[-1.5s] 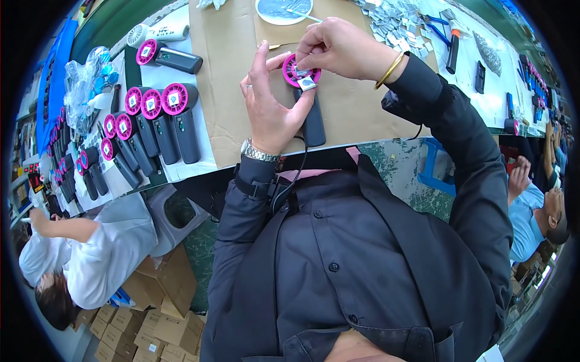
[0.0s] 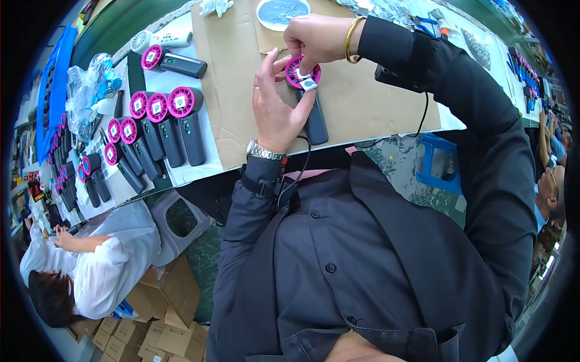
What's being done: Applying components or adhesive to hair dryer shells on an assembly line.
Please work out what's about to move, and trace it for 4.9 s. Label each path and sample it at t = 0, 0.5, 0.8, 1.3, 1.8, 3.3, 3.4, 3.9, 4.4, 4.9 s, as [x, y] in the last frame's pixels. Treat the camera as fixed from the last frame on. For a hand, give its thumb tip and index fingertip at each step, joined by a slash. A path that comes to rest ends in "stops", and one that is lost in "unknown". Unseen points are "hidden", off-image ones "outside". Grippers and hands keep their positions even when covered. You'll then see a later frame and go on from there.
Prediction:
thin green-handled brush: [308, 25] [308, 25] [308, 25] [308, 25] [308, 25] [315, 28] [316, 27] [321, 8] [317, 13] [325, 8]
small white square plate: [309, 84] [309, 84] [309, 84] [304, 81] [301, 74] stops
left hand: [313, 87]/[277, 49] [314, 87]/[279, 48] [296, 93]/[275, 54] [297, 92]/[280, 56] [297, 91]/[279, 55] [305, 90]/[300, 65] [306, 90]/[299, 64] [305, 90]/[297, 64] [306, 91]/[294, 62] unknown
right hand: [303, 71]/[302, 54] [313, 63]/[309, 45] [329, 75]/[333, 59] [314, 83]/[318, 70] [307, 77]/[303, 64] [321, 34]/[326, 25] [320, 32]/[325, 24] [331, 9]/[332, 6] [327, 12]/[328, 8] [338, 10]/[335, 9]

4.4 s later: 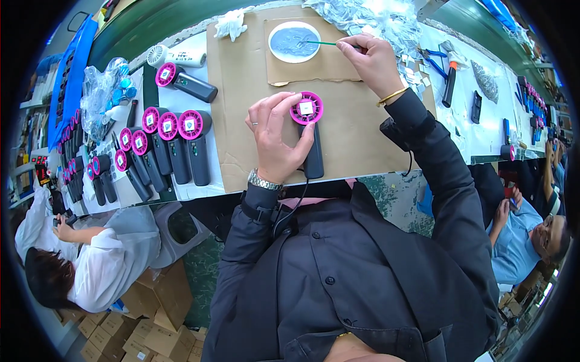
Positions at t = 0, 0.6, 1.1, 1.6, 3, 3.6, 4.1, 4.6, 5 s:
thin green-handled brush: [329, 43] [337, 38] [327, 44] [326, 43] [346, 64] [334, 118] [332, 121] [339, 115] [341, 106]
right hand: [339, 44]/[341, 40] [349, 42]/[347, 39] [339, 44]/[338, 43] [337, 42]/[335, 42] [385, 72]/[370, 70] [362, 127]/[354, 118] [365, 145]/[347, 130] [364, 132]/[358, 122] [366, 117]/[362, 108]

